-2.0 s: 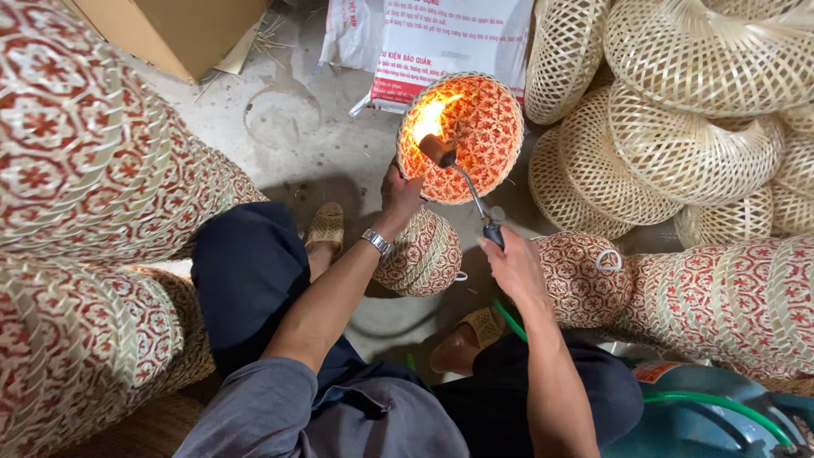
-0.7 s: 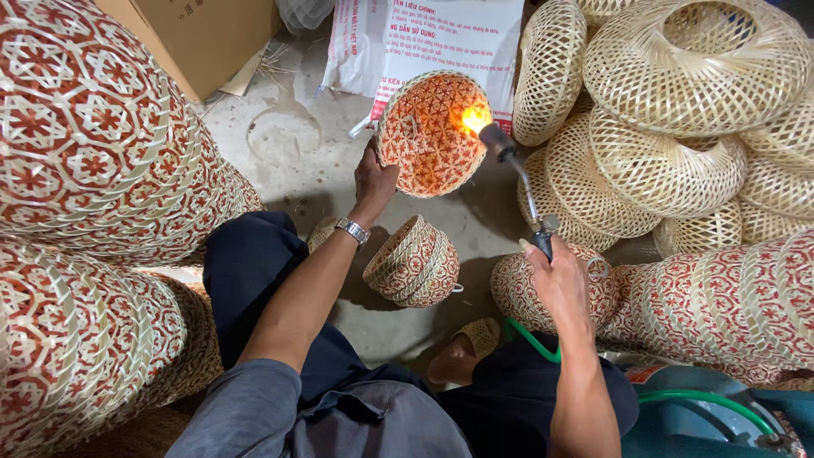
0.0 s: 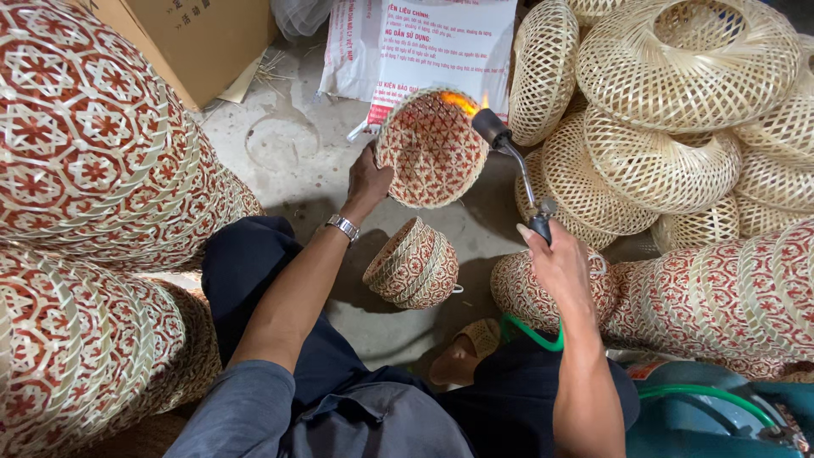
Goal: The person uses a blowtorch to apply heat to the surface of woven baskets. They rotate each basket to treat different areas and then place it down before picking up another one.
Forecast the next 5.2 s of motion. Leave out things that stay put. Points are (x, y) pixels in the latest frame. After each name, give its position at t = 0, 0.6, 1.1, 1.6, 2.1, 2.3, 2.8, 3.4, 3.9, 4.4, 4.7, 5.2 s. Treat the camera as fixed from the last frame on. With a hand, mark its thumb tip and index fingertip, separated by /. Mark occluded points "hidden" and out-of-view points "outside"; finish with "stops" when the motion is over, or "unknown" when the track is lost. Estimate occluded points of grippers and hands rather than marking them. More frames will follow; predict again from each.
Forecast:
gas blowtorch with green hose: (525, 178) (471, 179) (539, 174) (564, 150) (538, 154) (487, 185) (459, 199) (465, 209) (454, 192) (471, 192) (443, 205) (468, 191)
red patterned woven basket: (432, 148) (452, 160) (443, 166) (466, 201) (453, 225) (442, 177) (413, 130) (382, 100) (384, 108) (318, 94) (334, 90) (350, 104)
left hand: (388, 167)/(382, 142) (409, 178)/(404, 156) (413, 206)/(400, 194) (418, 214)/(376, 189) (405, 203)/(411, 199) (388, 181)/(390, 181) (364, 166)/(360, 150) (350, 153)/(339, 138) (359, 164)/(335, 142) (329, 149)/(301, 140) (334, 150)/(313, 142) (337, 160)/(305, 149)
right hand: (522, 229)/(532, 240) (483, 237)/(494, 230) (510, 230)/(516, 248) (521, 207)/(540, 218) (525, 212)/(533, 220) (506, 251)/(502, 255) (470, 245)/(481, 245) (478, 259)/(490, 261) (466, 235)/(477, 236) (482, 251)/(485, 251) (458, 250)/(465, 255) (480, 233)/(489, 233)

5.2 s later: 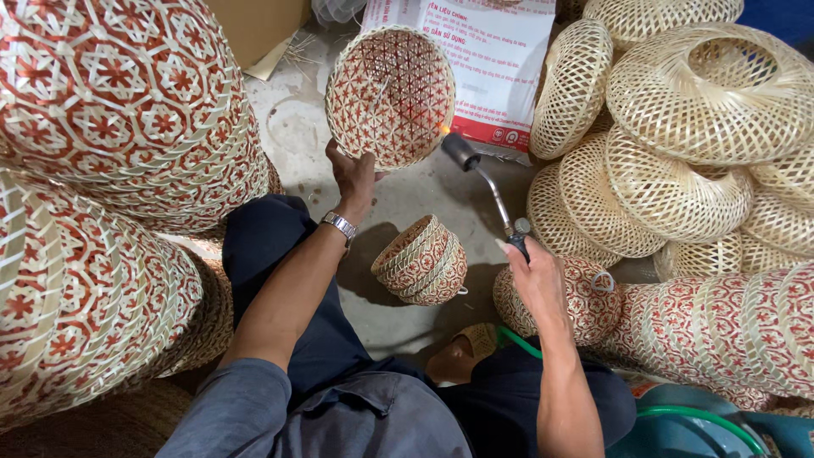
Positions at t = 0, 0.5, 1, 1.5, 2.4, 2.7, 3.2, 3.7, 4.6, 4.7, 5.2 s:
gas blowtorch with green hose: (499, 201) (512, 209) (502, 202) (529, 222) (535, 215) (533, 218) (532, 224) (529, 218) (537, 202) (539, 202) (547, 201)
red patterned woven basket: (390, 99) (409, 114) (428, 126) (430, 113) (415, 147) (418, 139) (425, 129) (415, 132) (414, 147) (412, 144) (411, 123)
left hand: (370, 152)/(338, 136) (372, 153)/(357, 146) (376, 145)/(367, 144) (378, 109)/(366, 111) (385, 105)/(381, 98) (388, 100)/(388, 90) (399, 84)/(411, 68) (413, 103)/(425, 76) (393, 104)/(395, 112) (383, 101)/(389, 101) (353, 87)/(364, 87)
right hand: (505, 244)/(512, 245) (518, 254)/(525, 262) (508, 253)/(521, 260) (542, 279)/(534, 281) (545, 267)/(540, 281) (546, 269)/(539, 284) (551, 275)/(543, 288) (543, 269)/(534, 278) (554, 248)/(549, 263) (558, 250)/(550, 259) (563, 257)/(554, 264)

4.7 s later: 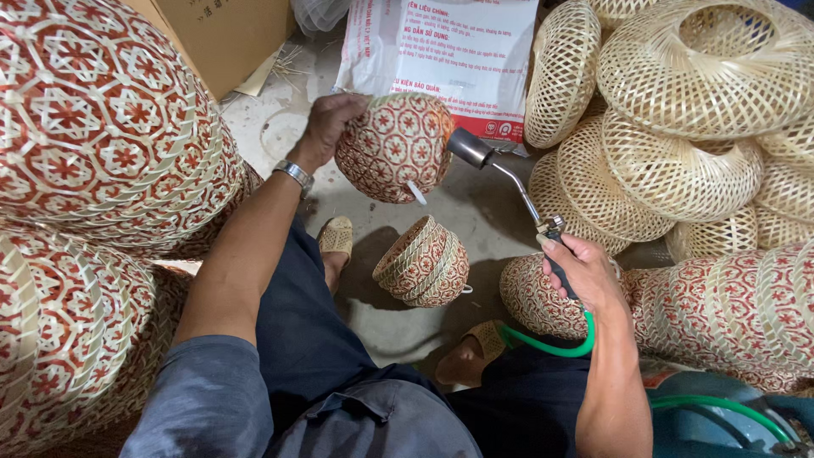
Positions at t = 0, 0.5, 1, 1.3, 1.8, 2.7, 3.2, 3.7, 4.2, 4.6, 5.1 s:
gas blowtorch with green hose: (525, 197) (534, 195) (530, 198) (523, 195) (494, 197) (494, 213) (519, 182) (493, 169) (482, 199) (564, 194) (542, 193)
red patterned woven basket: (394, 148) (391, 127) (384, 118) (383, 105) (375, 100) (379, 98) (382, 111) (388, 126) (374, 94) (357, 78) (412, 106)
left hand: (361, 107)/(367, 107) (329, 95)/(341, 95) (315, 87)/(331, 85) (314, 80)/(335, 77) (310, 84)/(331, 76) (308, 79)/(330, 75) (332, 81)/(339, 86) (360, 98)/(367, 103) (316, 99)/(330, 87) (330, 74)/(337, 77) (375, 87)/(381, 78)
right hand: (548, 244)/(541, 254) (554, 251)/(546, 258) (551, 255)/(542, 261) (538, 248)/(532, 257) (507, 253)/(500, 259) (515, 266)/(507, 273) (534, 231)/(531, 244) (507, 220)/(510, 232) (507, 251)/(505, 253) (566, 252)/(560, 265) (554, 249)/(551, 266)

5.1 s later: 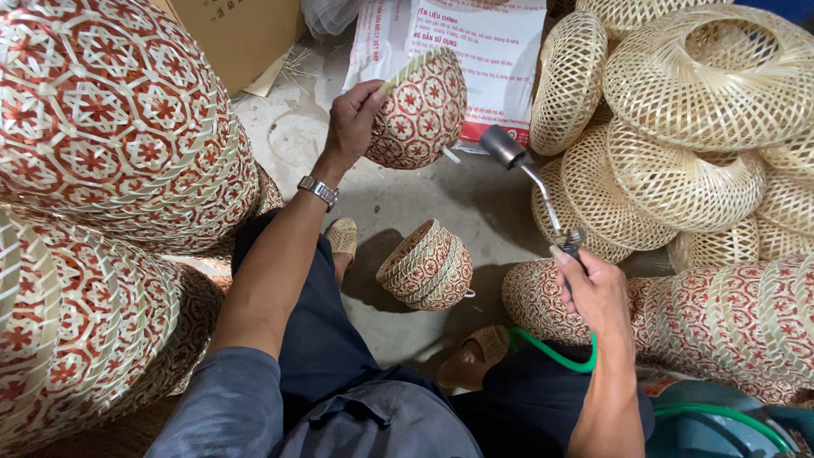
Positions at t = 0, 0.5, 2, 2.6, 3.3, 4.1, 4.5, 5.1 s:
gas blowtorch with green hose: (546, 198) (519, 218) (580, 225) (690, 248) (675, 231) (672, 222) (644, 210) (716, 251)
red patterned woven basket: (417, 112) (408, 122) (529, 228) (542, 244) (525, 235) (515, 230) (515, 226) (486, 210)
left hand: (381, 93)/(387, 85) (347, 122)/(364, 117) (487, 236)/(502, 237) (487, 242)/(504, 243) (480, 243)/(495, 240) (463, 243)/(480, 238) (470, 239)/(485, 236) (449, 214)/(463, 213)
right hand: (558, 254)/(555, 271) (539, 272)/(534, 285) (571, 303)/(579, 309) (606, 275)/(627, 282) (576, 258)/(600, 268) (569, 250)/(596, 251) (555, 251)/(595, 247) (638, 283)/(629, 285)

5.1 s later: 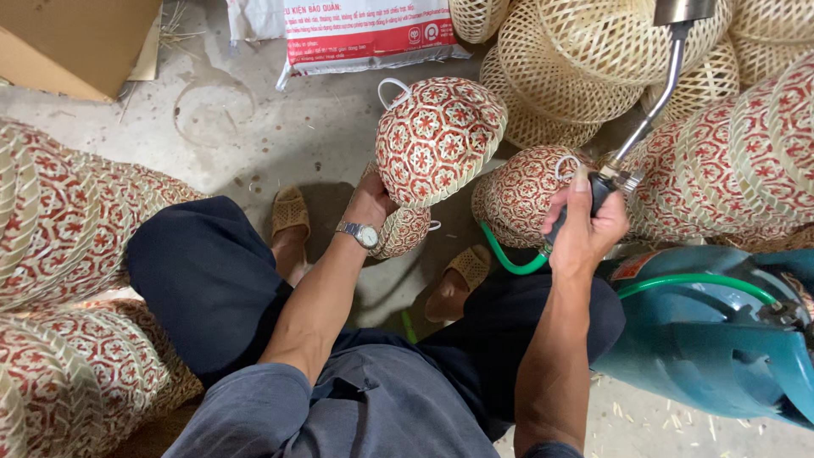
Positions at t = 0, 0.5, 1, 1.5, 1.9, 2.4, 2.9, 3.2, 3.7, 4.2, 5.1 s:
gas blowtorch with green hose: (659, 108) (558, 128) (578, 122) (580, 123) (587, 122) (599, 138) (509, 121) (460, 130) (406, 152) (429, 148) (448, 141)
red patterned woven basket: (439, 140) (514, 168) (539, 189) (560, 196) (570, 196) (550, 192) stops
red patterned woven basket: (354, 210) (354, 210) (354, 210) (354, 210) (354, 210) (354, 210) (360, 217) (351, 221) (342, 234) (341, 201) (356, 207)
red patterned woven basket: (403, 229) (403, 229) (403, 229) (403, 229) (403, 229) (403, 229) (403, 229) (397, 220) (383, 207) (387, 238) (337, 246)
left hand: (395, 161)/(409, 155) (457, 167)/(468, 160) (498, 185)/(489, 177) (576, 189)/(574, 149) (581, 214)/(582, 179) (459, 212)/(450, 182) (369, 200)/(353, 191) (372, 214)/(368, 231) (373, 225)/(370, 246) (355, 215)/(360, 223) (337, 194)/(346, 194)
right hand: (581, 177)/(574, 182) (522, 204)/(529, 207) (537, 196)/(544, 203) (537, 196)/(543, 200) (540, 193)/(544, 199) (546, 201)/(550, 211) (476, 191)/(488, 201) (437, 196)/(454, 202) (393, 211)/(417, 210) (407, 204)/(431, 210) (422, 196)/(450, 190)

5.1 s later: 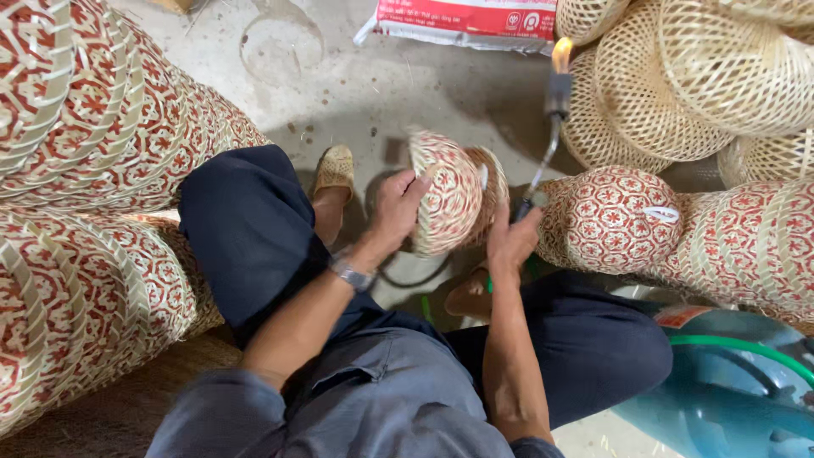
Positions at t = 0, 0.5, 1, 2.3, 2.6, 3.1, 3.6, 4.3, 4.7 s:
gas blowtorch with green hose: (549, 150) (520, 158) (517, 153) (486, 155) (489, 153) (493, 143) (498, 138) (506, 92) (501, 93)
red patterned woven basket: (444, 193) (378, 61) (362, 50) (354, 13) (355, 13) (350, 14) (352, 20) (368, 48) (368, 63)
left hand: (432, 175)/(436, 176) outside/(325, 30) outside/(281, 25) outside outside outside/(290, 8) outside/(295, 23) (338, 16)/(330, 31) (346, 22)/(337, 46)
right hand: (503, 198)/(531, 200) (528, 227)/(533, 242) (534, 219)/(538, 221) (498, 213)/(505, 217) (497, 213)/(506, 223) (510, 210)/(511, 214) (513, 203)/(517, 216) (522, 164)/(525, 180) (513, 161)/(525, 176)

